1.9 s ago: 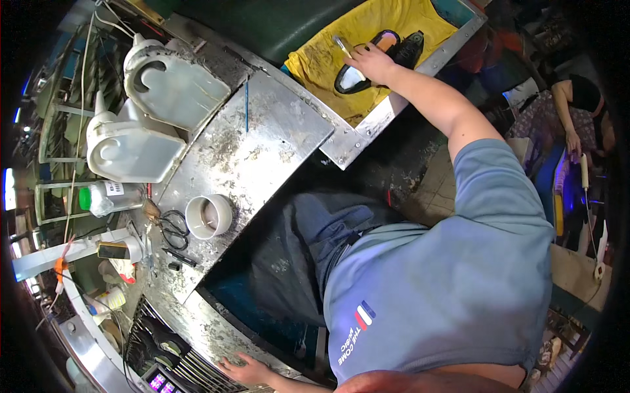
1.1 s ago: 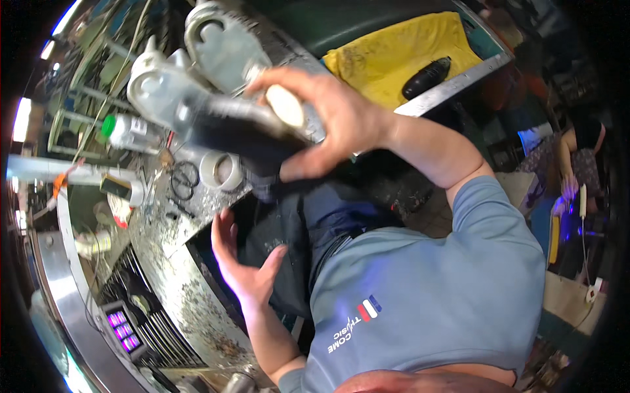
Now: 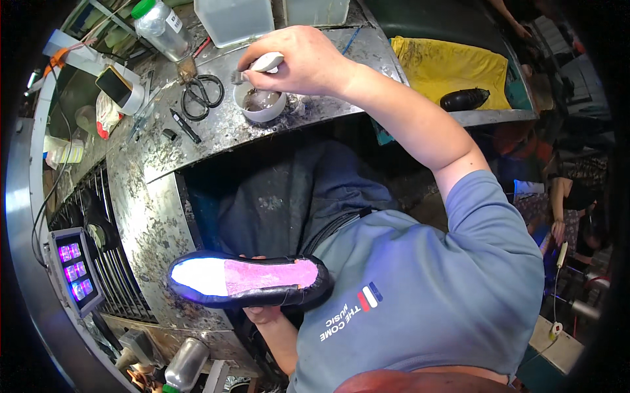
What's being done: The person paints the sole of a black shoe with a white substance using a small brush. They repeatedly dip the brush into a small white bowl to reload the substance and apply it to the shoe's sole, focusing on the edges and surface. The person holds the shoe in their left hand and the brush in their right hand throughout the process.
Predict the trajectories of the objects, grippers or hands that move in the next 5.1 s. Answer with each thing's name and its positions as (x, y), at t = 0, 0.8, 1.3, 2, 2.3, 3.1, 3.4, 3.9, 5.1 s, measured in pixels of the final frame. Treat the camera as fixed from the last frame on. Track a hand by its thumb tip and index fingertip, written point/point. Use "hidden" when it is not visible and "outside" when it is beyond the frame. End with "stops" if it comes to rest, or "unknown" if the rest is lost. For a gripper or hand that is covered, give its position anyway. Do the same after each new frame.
small brush with cream handle: (260, 65) (282, 78) (290, 155) (268, 172) (287, 174) (352, 185) (352, 189) (316, 194) (270, 215)
black leather shoe: (248, 280) (261, 282) (257, 283) (250, 281) (246, 280) (225, 271) (217, 271) (211, 272) (248, 272)
left hand: (255, 310)/(237, 256) (235, 274)/(209, 276) (227, 280)/(212, 276) (215, 280)/(211, 271) (212, 278)/(204, 264) (225, 276)/(185, 254) (239, 277)/(190, 256) (267, 288)/(223, 263) (237, 281)/(237, 251)
right hand: (248, 79)/(246, 68) (270, 89)/(268, 79) (273, 202)/(257, 188) (264, 232)/(255, 217) (282, 237)/(273, 223) (316, 254)/(311, 231) (321, 254)/(313, 230) (265, 251)/(255, 221) (242, 250)/(242, 226)

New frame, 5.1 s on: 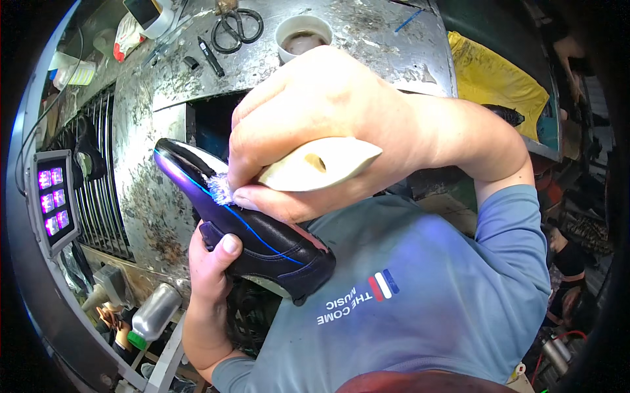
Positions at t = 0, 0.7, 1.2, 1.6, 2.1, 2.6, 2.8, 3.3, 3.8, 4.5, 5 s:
small brush with cream handle: (300, 169) (332, 16) (323, 26) (320, 80) (307, 152) (335, 209) (343, 218) (344, 226) (362, 231) (413, 273) (342, 17)
black leather shoe: (246, 228) (241, 226) (237, 222) (240, 221) (241, 221) (225, 213) (226, 215) (221, 217) (209, 215) (228, 213) (242, 212)
left hand: (234, 238)/(238, 202) (195, 230)/(216, 206) (192, 229)/(213, 202) (204, 230)/(220, 204) (219, 228)/(227, 201) (206, 221)/(222, 205) (203, 221)/(221, 208) (197, 227)/(210, 204) (184, 226)/(204, 198) (209, 217)/(237, 188) (240, 220)/(281, 187)
right hand: (255, 205)/(261, 175) (315, 29)/(314, 19) (309, 35)/(312, 26) (287, 115)/(273, 91) (272, 190)/(262, 166) (310, 219)/(299, 200) (315, 223)/(308, 203) (331, 237)/(325, 199) (353, 229)/(343, 188) (347, 239)/(331, 211) (328, 30)/(328, 20)

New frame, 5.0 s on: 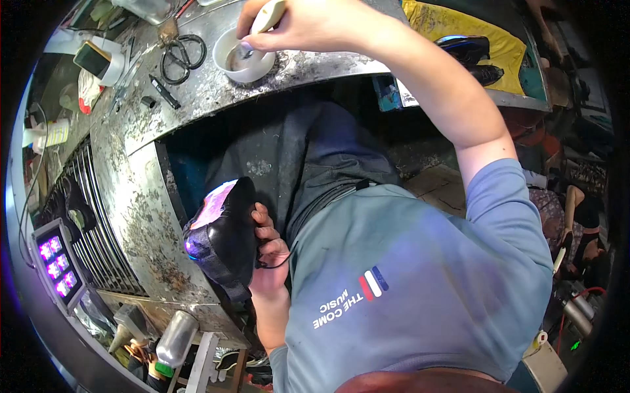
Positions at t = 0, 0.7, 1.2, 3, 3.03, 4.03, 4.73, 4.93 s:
small brush with cream handle: (263, 22) (249, 28) (244, 230) (255, 189) (254, 189) (276, 110) (292, 228) (307, 241)
black leather shoe: (224, 236) (218, 231) hidden (231, 277) (232, 276) (222, 257) (208, 264) (200, 266)
left hand: (224, 244)/(257, 203) (235, 224)/(256, 195) (232, 232)/(248, 202) (250, 236)/(257, 224) (250, 237)/(257, 224) (217, 238)/(239, 215) (178, 273)/(192, 244) (169, 273)/(181, 245)
right hand: (251, 41)/(250, 30) (232, 48)/(233, 35) (208, 260)/(188, 238) (236, 247)/(220, 231) (237, 246)/(221, 229) (279, 160)/(253, 143) (263, 265)/(258, 249) (281, 265)/(275, 257)

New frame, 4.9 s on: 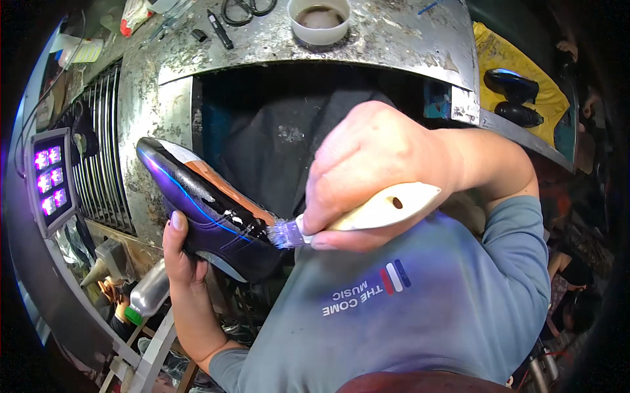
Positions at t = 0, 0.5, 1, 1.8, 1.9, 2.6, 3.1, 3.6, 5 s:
small brush with cream handle: (359, 214) (358, 92) (360, 52) (501, 61) (501, 66) (571, 95) (348, 105) outside (365, 81)
black leather shoe: (215, 214) (116, 187) (98, 132) (96, 122) stops
black leather shoe: (511, 85) (511, 85) (511, 85) (511, 85) (519, 87) (522, 57) (238, 127) (241, 211) (256, 226)
left hand: (172, 215)/(193, 189) (117, 191)/(105, 192) (93, 137)/(83, 147) (134, 162)/(128, 156) (149, 171)/(141, 163) (227, 162)/(215, 145) (331, 161)/(247, 119) (222, 259)/(228, 178) (223, 222)/(216, 215)
right hand: (321, 234)/(319, 223) (347, 107)/(337, 89) (348, 64)/(342, 51) (492, 62)/(494, 48) (500, 75)/(501, 56) (555, 70)/(567, 72) (318, 154)/(327, 66) (327, 12)/outside (336, 114)/(317, 90)

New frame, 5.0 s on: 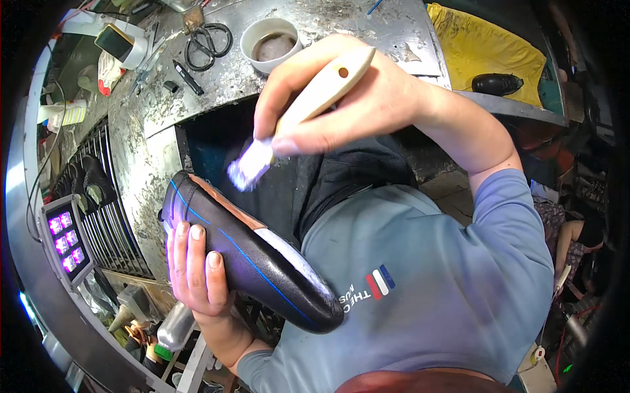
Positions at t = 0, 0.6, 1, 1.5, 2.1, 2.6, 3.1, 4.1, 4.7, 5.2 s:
small brush with cream handle: (305, 110) (276, 140) (311, 153) (356, 161) (374, 169) (304, 162) (280, 176) (279, 15) (286, 24) (267, 135)
black leather shoe: (254, 253) (250, 250) (243, 244) (235, 237) (213, 238) (224, 238) (240, 234) (246, 239) stops
left hand: (222, 255)/(212, 252) (216, 251)/(215, 245) (208, 246)/(202, 226) (226, 242)/(187, 215) (253, 250)/(203, 221) (271, 267)/(227, 227) (251, 261)/(229, 217) (208, 255)/(222, 225) (200, 248)/(218, 222) (212, 244)/(226, 220)
right hand: (285, 149)/(266, 130) (265, 217)/(254, 198) (295, 236)/(288, 204) (301, 236)/(300, 205) (296, 248)/(287, 213) (236, 231)/(226, 193) (237, 222)/(231, 199) (255, 42)/(248, 27) (270, 37)/(269, 25) (237, 187)/(223, 165)

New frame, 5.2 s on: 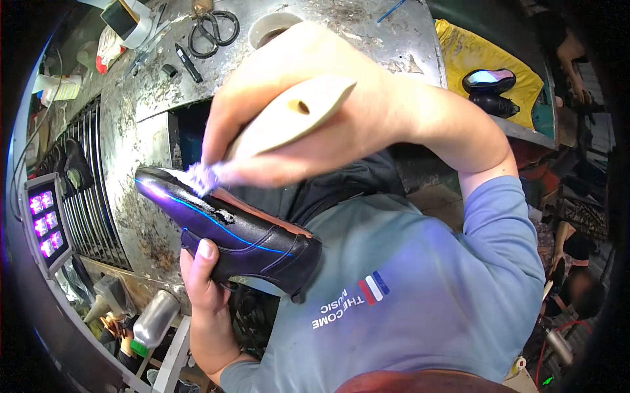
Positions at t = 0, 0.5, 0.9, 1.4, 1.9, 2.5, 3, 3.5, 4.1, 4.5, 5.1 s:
small brush with cream handle: (276, 128) (277, 193) (297, 223) (304, 223) (328, 229) (387, 258) (297, 18) (297, 26) (254, 193) (262, 182) (273, 194)
black leather shoe: (231, 236) (221, 230) (213, 228) (212, 230) (213, 230) (219, 232) (226, 217) (221, 213) (215, 255) (213, 258) (211, 270)
left hand: (199, 240)/(214, 215) (205, 235)/(215, 207) (197, 232)/(208, 211) (184, 231)/(200, 212) (174, 232)/(196, 206) (190, 230)/(213, 196) (235, 220)/(269, 191) (235, 220)/(264, 185) (234, 215)/(263, 190) (243, 216)/(270, 189) (262, 205)/(283, 192)
right hand: (237, 180)/(224, 154) (254, 226)/(246, 199) (276, 235)/(265, 216) (291, 234)/(279, 215) (299, 238)/(300, 206) (327, 258)/(319, 222) (286, 33)/(284, 26) (279, 29)/(281, 19) (228, 221)/(207, 197) (238, 224)/(214, 202) (251, 242)/(223, 232)

